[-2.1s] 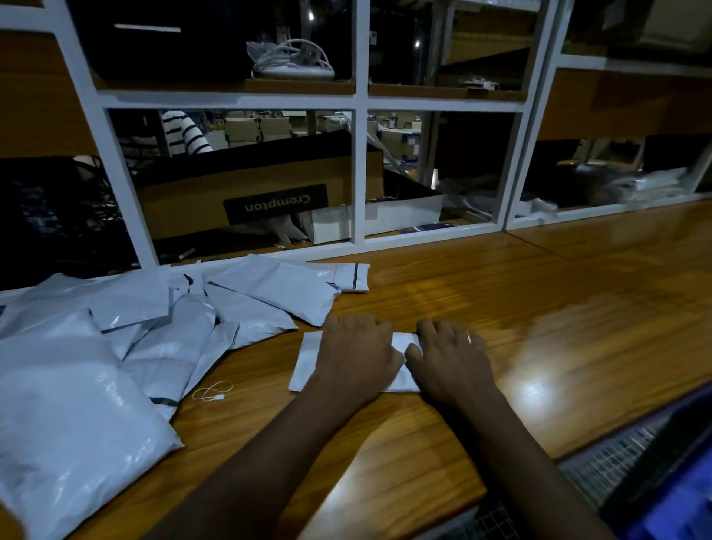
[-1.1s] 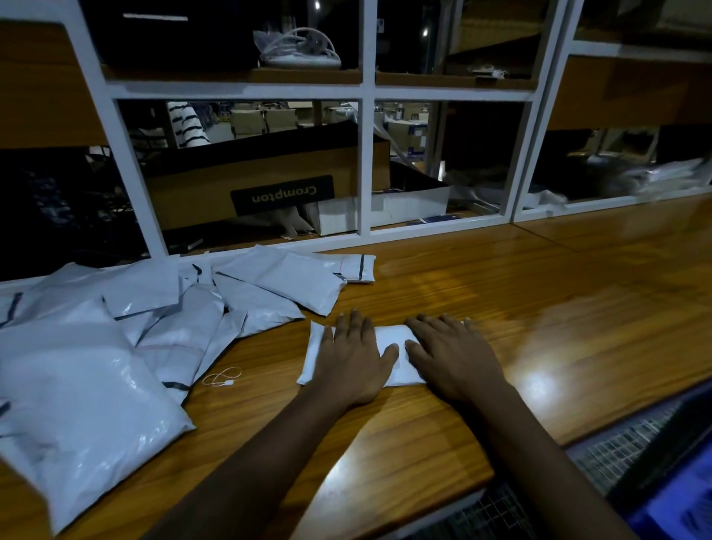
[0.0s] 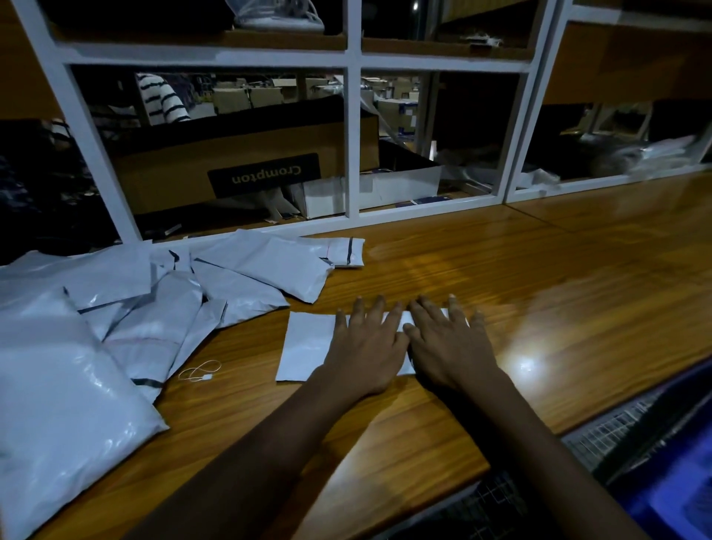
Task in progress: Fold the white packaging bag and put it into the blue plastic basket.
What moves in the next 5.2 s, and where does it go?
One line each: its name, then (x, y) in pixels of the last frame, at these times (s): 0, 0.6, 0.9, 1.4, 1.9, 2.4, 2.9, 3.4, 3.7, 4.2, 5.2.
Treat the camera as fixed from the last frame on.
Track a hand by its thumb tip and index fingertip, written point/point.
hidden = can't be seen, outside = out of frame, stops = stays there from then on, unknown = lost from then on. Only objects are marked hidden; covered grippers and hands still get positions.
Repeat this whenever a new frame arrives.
white packaging bag: (378, 345) (395, 349) (404, 342) (405, 338) (387, 350) (383, 346) (383, 347) (385, 351) (384, 353) (383, 354) (394, 355)
left hand: (402, 335)/(398, 300) (394, 344)/(386, 319) (378, 346)/(373, 307) (373, 342)/(367, 304) (395, 341)/(391, 305) (401, 348)/(394, 321) (387, 343)/(360, 305) (365, 348)/(356, 309) (370, 349)/(362, 308) (376, 354)/(371, 311) (347, 351)/(342, 323)
right hand: (407, 337)/(406, 310) (402, 334)/(394, 321) (392, 327)/(385, 306) (385, 335)/(378, 298) (403, 342)/(413, 330) (406, 342)/(408, 314) (402, 341)/(405, 305) (392, 351)/(397, 306) (405, 354)/(408, 309) (398, 358)/(390, 313) (397, 380)/(392, 321)

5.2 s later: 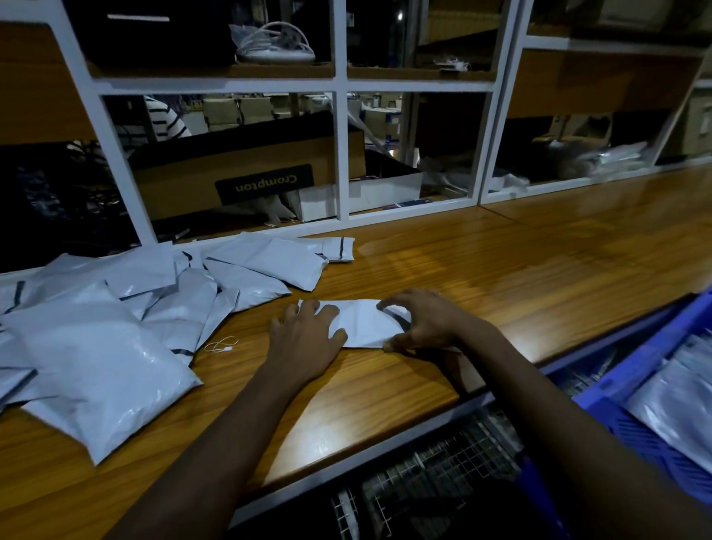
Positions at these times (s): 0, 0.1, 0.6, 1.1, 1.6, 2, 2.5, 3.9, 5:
white packaging bag: (378, 324) (391, 325) (485, 278) outside outside outside outside (693, 377) hidden
white packaging bag: (267, 258) (267, 258) (267, 258) (267, 258) (267, 258) (267, 258) (267, 258) (267, 258) (300, 272)
left hand: (341, 326)/(337, 306) (345, 322)/(341, 304) (411, 300)/(411, 286) (569, 325)/(568, 306) (567, 324)/(566, 305) (566, 324)/(565, 305) (568, 324)/(567, 304) (321, 303)/(324, 293) (304, 288)/(296, 256)
right hand: (382, 347)/(378, 302) (384, 346)/(383, 298) (455, 308)/(467, 256) (689, 365)/outside outside outside outside (364, 309)/(363, 286) (328, 300)/(323, 243)

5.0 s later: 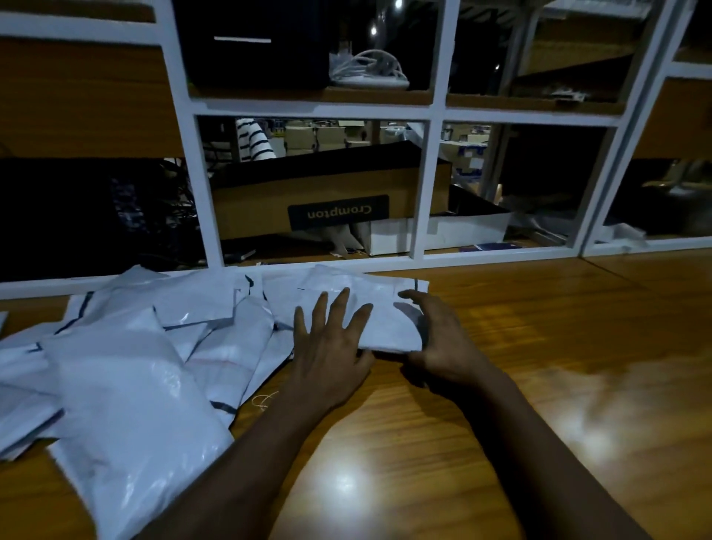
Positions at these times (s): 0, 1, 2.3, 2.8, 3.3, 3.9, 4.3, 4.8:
white packaging bag: (362, 312) (420, 382) (445, 385) (442, 387) (445, 382) (456, 381) stops
left hand: (372, 346)/(366, 301) (460, 372)/(449, 341) (444, 384)/(431, 345) (434, 380)/(436, 341) (395, 395)/(394, 352) (411, 391)/(405, 349) (439, 383)/(435, 345) (442, 389)/(436, 347)
right hand: (399, 363)/(401, 291) (452, 363)/(453, 343) (452, 371)/(448, 361) (450, 381)/(446, 363) (468, 358)/(469, 339) (429, 383)/(429, 358) (448, 395)/(460, 386) (474, 380)/(488, 387)

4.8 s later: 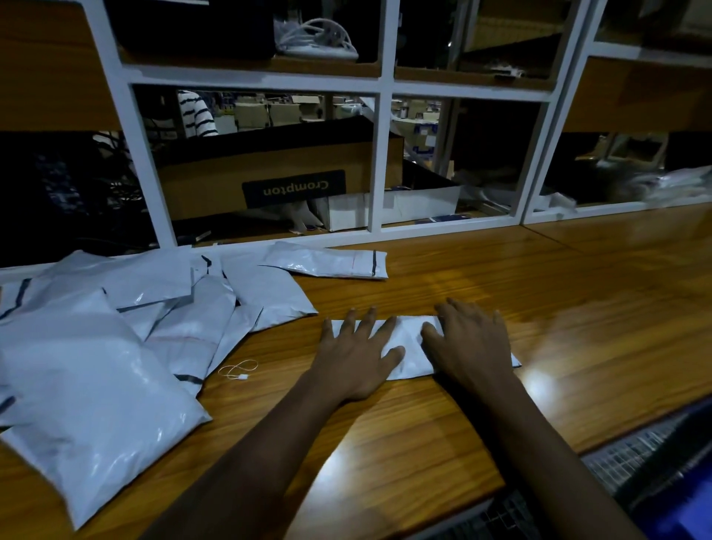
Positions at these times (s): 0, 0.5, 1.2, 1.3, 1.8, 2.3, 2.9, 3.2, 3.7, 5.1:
white packaging bag: (418, 346) (409, 357) (412, 350) (416, 351) (439, 347) (439, 348) (459, 347) (457, 344) (453, 346) (495, 359)
left hand: (399, 345)/(394, 310) (433, 332)/(421, 301) (439, 334)/(435, 309) (442, 332)/(434, 300) (425, 348)/(420, 316) (425, 348)/(419, 313) (406, 341)/(397, 308) (403, 338)/(394, 305) (406, 334)/(394, 304) (420, 330)/(418, 308)
right hand: (427, 334)/(441, 341) (449, 342)/(449, 330) (445, 341)/(442, 319) (449, 336)/(447, 314) (440, 360)/(440, 341) (430, 345)/(425, 313) (411, 341)/(412, 315) (407, 332)/(415, 305) (432, 335)/(427, 307) (472, 385)/(477, 313)

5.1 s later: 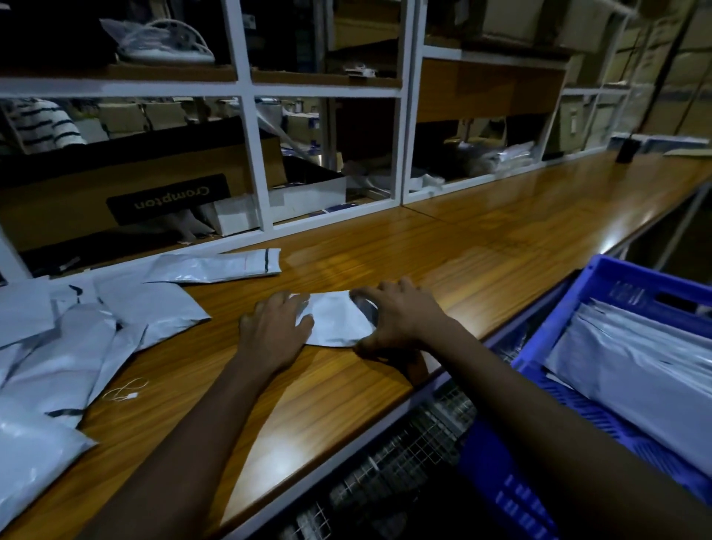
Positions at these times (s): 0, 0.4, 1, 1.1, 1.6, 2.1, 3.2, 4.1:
white packaging bag: (362, 320) (487, 284) (643, 379) (638, 391) (647, 389) (640, 389) (626, 379) hidden
white packaging bag with black stripe: (215, 266) (215, 266) (215, 266) (215, 266) (215, 266) (215, 266) (215, 266) (228, 273)
left hand: (308, 312)/(306, 293) (415, 299)/(413, 273) (495, 313)/(494, 296) (493, 312)/(493, 296) (494, 312)/(493, 294) (494, 313)/(493, 296) (300, 298)/(304, 287) (267, 278)/(253, 256)
right hand: (353, 346)/(352, 287) (467, 320)/(492, 254) (623, 434)/(645, 362) (626, 447)/(644, 374) (625, 418)/(647, 350) (627, 411)/(653, 353) (349, 291)/(348, 256) (306, 290)/(315, 262)

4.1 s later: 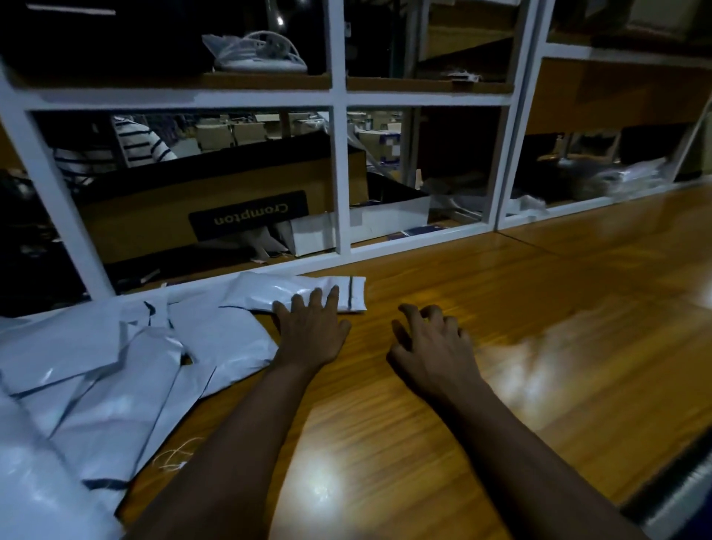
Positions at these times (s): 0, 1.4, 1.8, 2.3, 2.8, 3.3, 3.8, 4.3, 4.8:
white packaging bag with black stripe: (296, 293) (410, 356) (418, 355) (419, 349) (414, 350) (408, 358) (403, 359) (426, 356) (425, 358)
left hand: (346, 315)/(331, 285) (406, 341)/(388, 325) (390, 334)/(397, 323) (400, 345)/(397, 308) (398, 345)/(404, 316) (395, 330)/(396, 336) (413, 351)/(412, 321) (393, 326)/(383, 328) (386, 346)/(387, 324)
right hand: (395, 337)/(405, 301) (425, 333)/(422, 331) (422, 341)/(418, 330) (409, 344)/(408, 311) (414, 346)/(413, 329) (436, 338)/(438, 346) (427, 350)/(429, 329) (413, 341)/(416, 354) (409, 367)/(419, 367)

